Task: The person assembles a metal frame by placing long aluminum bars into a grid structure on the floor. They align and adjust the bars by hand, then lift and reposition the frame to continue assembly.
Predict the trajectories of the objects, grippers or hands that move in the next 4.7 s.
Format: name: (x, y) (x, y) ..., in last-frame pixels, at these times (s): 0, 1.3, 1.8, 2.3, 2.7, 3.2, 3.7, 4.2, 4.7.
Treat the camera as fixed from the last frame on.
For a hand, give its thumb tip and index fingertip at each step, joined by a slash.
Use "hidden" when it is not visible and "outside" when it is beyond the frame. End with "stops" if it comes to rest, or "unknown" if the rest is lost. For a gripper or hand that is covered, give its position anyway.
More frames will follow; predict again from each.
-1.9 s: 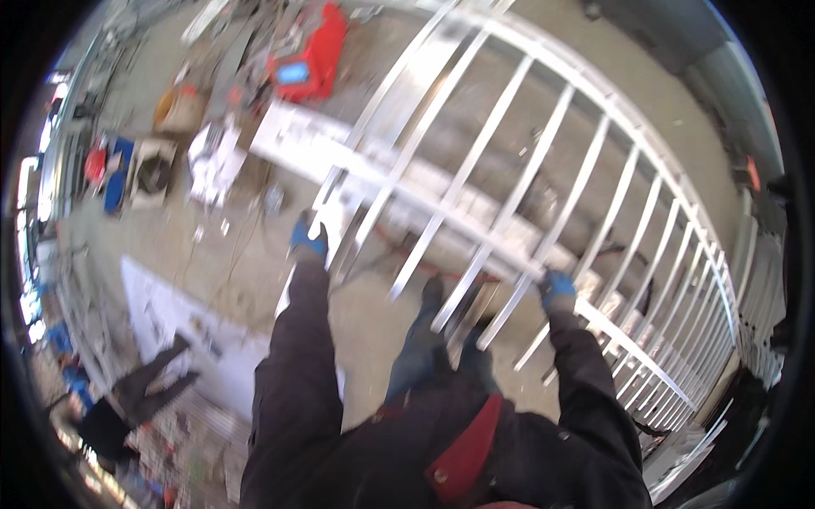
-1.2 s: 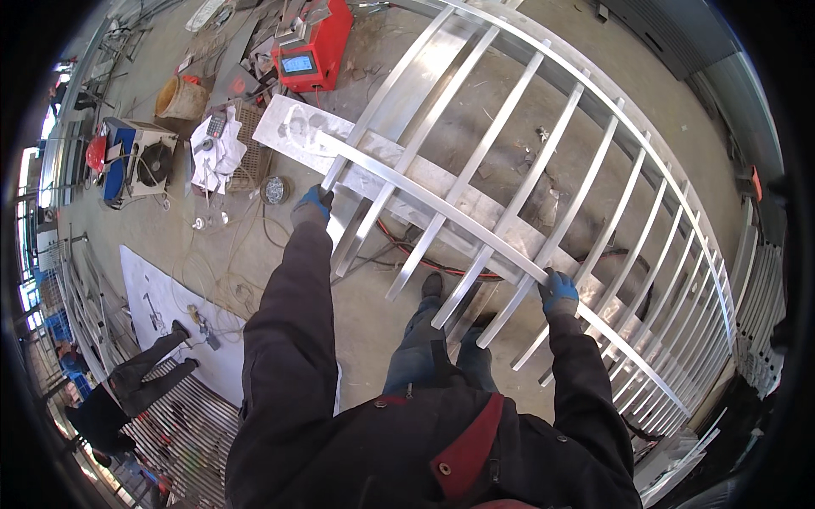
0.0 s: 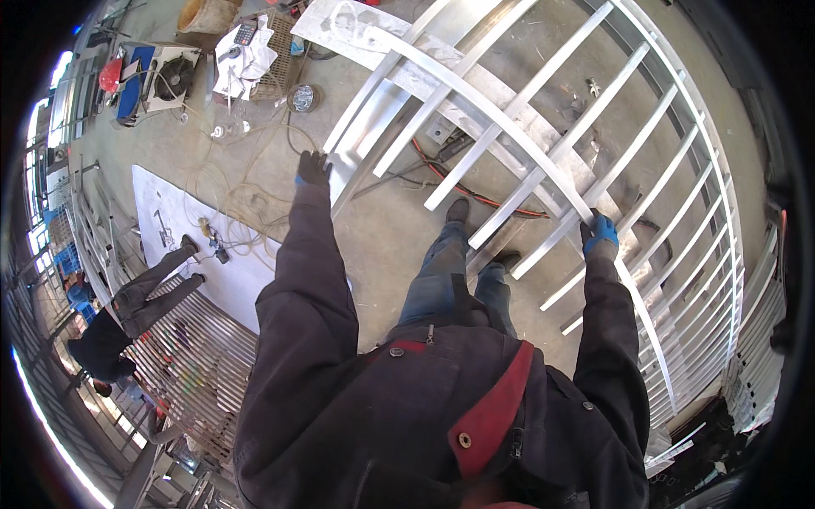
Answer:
aluminum railing frame: (609, 159) (635, 192) (631, 160) (635, 154) (623, 150) (632, 179) (624, 158) (629, 167) (587, 148)
left hand: (309, 147)/(314, 145) (321, 134)/(334, 133) (327, 133)/(339, 133) (345, 123)/(328, 115) (351, 117)/(337, 122) (341, 117)/(330, 122) (353, 135)/(345, 127) outside outside
right hand: (584, 225)/(592, 210) (587, 223)/(596, 208) (585, 223)/(593, 207) (584, 224)/(592, 209) (578, 222)/(589, 209) (575, 223)/(587, 209) (577, 227)/(589, 214) (595, 214)/(600, 203) outside

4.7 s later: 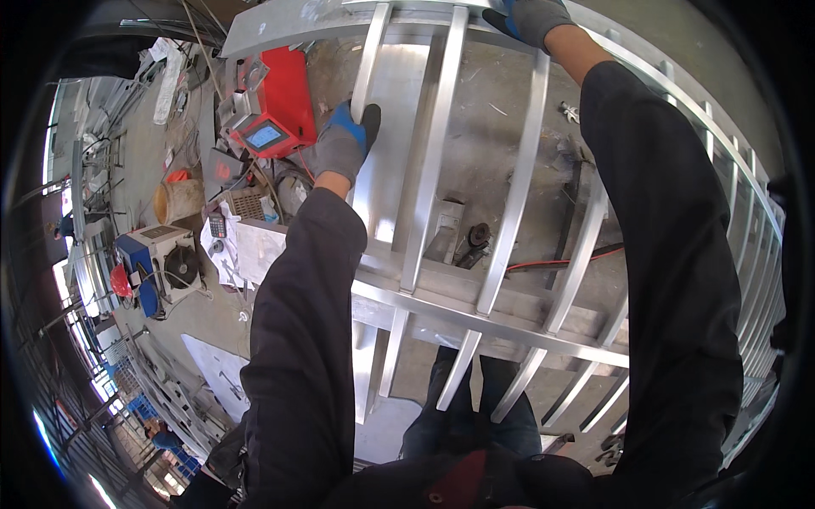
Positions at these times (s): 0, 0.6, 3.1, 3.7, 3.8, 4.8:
aluminum railing frame: (592, 223) (590, 213) (684, 228) stops
left hand: (377, 107)/(352, 108) (369, 109)/(350, 113) (373, 434)/(362, 401) (418, 381)/(424, 371) (419, 375)/(433, 366) (509, 366)/(519, 360)
right hand: (490, 17)/outside (476, 17)/(498, 5) (486, 54)/(497, 39) (569, 455)/(573, 446) (562, 460)/(565, 452) (585, 464)/(582, 466)

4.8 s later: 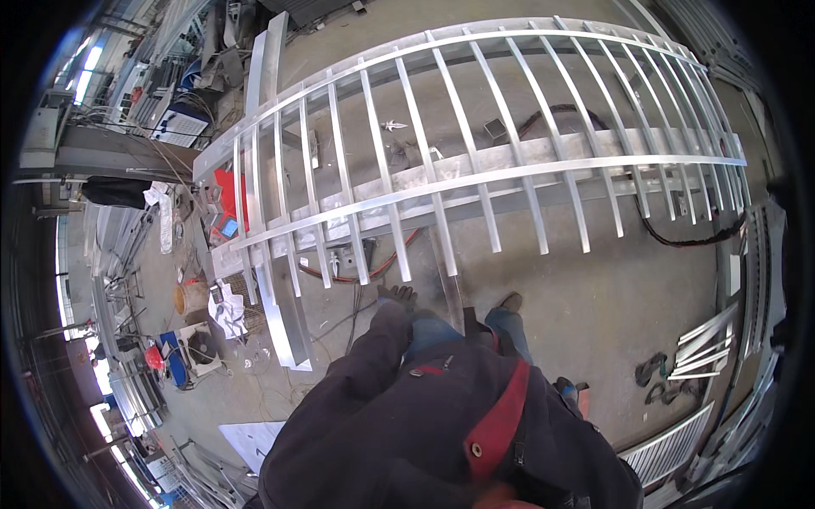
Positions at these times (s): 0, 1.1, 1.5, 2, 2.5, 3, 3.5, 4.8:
left hand: (380, 288)/(392, 284) (448, 292)/(453, 294) (603, 272)/(612, 244) (703, 309)/(701, 305) (744, 310)/(743, 307) (759, 292)/(756, 286) (764, 309)/(763, 303) unknown
right hand: (557, 376)/(554, 380) (593, 366)/(586, 369) (576, 387)/(568, 395) (653, 383)/(647, 384) (704, 364)/(699, 368) (757, 367)/(758, 370) (768, 360)/(768, 365) (774, 350)/(773, 350)

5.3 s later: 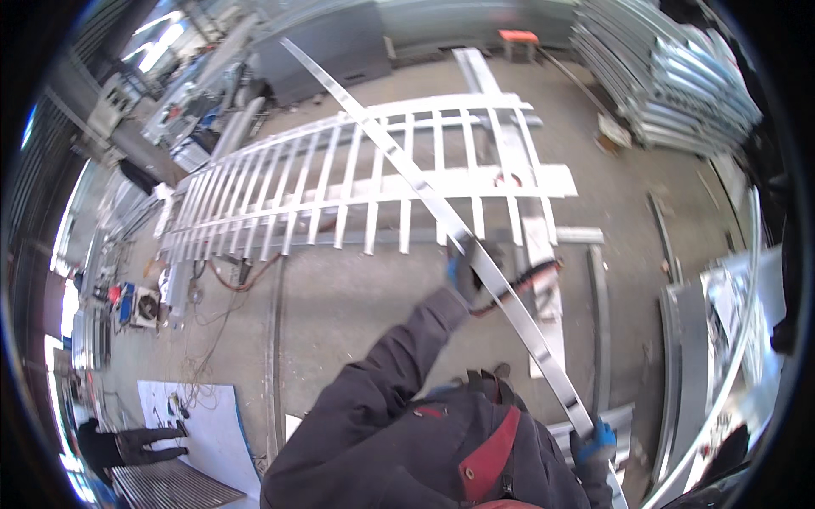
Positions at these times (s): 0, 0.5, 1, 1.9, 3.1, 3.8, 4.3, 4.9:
long slotted aluminum bar: (439, 210) (404, 166) (385, 154) (385, 205) (309, 298) (279, 280) stops
left hand: (468, 238)/(489, 244) (490, 256)/(497, 262) (428, 194)/(446, 194) (357, 172)/(371, 172) (306, 286)/(316, 292) (270, 268)/(282, 275) (277, 275)/(283, 278) (273, 274)/(277, 274)
right hand: (574, 434)/(595, 413) (565, 380)/(579, 368) (531, 327)/(545, 312) (523, 320)/(538, 305) (513, 306)/(513, 285) (429, 281)/(432, 269) (409, 282)/(413, 270) (412, 284)/(417, 271)

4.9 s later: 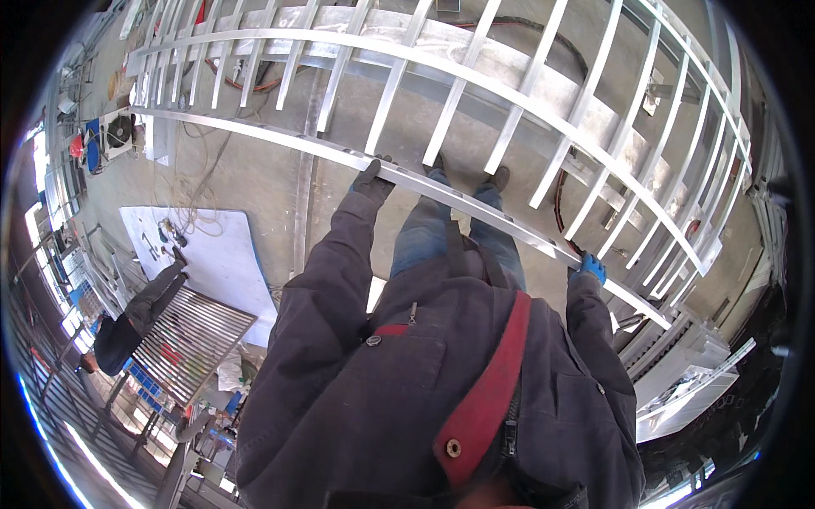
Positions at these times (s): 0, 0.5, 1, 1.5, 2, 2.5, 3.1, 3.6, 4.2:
long slotted aluminum bar: (382, 169) (373, 165) (370, 164) (392, 170) (394, 168) (390, 169) (381, 169) (358, 161) (355, 160)
left hand: (375, 162)/(379, 158) (366, 157)/(377, 155) (367, 157)/(375, 154) (354, 143)/(363, 148) (346, 135)/(360, 147) (349, 134)/(362, 148) (359, 150)/(366, 148) (374, 159)/(377, 154) (383, 164)/(381, 157)
right hand: (573, 266)/(584, 253) (569, 264)/(583, 250) (571, 261)/(583, 247) (569, 254)/(586, 238) (594, 269)/(614, 275) (608, 263)/(594, 259) (605, 267)/(588, 260) (588, 266)/(594, 278) (423, 147)/(428, 143)

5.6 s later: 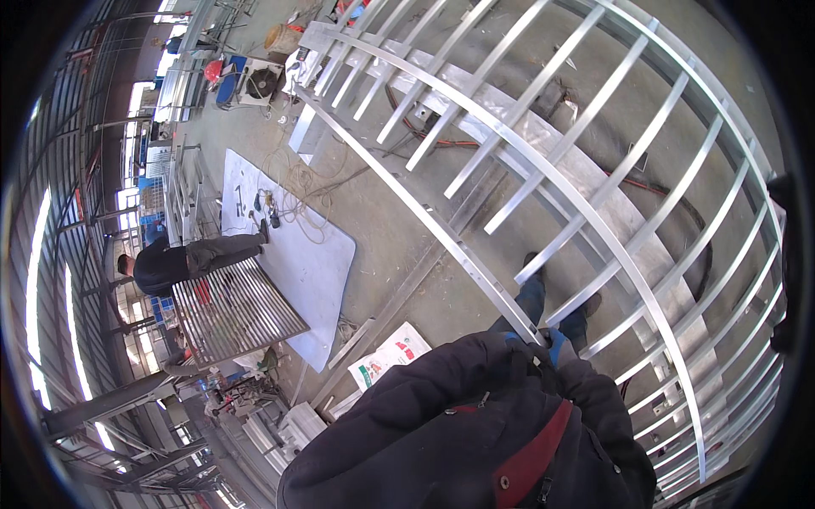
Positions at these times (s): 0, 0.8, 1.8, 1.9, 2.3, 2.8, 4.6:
long slotted aluminum bar: (481, 277) (449, 220) (440, 216) (439, 215) (441, 218) (465, 242) (474, 258)
left hand: (545, 329)/(550, 323) (478, 247)/(492, 251) (478, 253)/(495, 257) (481, 253)/(494, 259) (478, 250)/(489, 255) (474, 243)/(483, 248) (525, 310)/(528, 307)
right hand: (532, 347)/(539, 334) (547, 343)/(554, 334) (551, 347)/(557, 344) (550, 347)/(556, 344) (548, 347)/(558, 338) (541, 337)/(550, 332) (554, 318)/(555, 319)

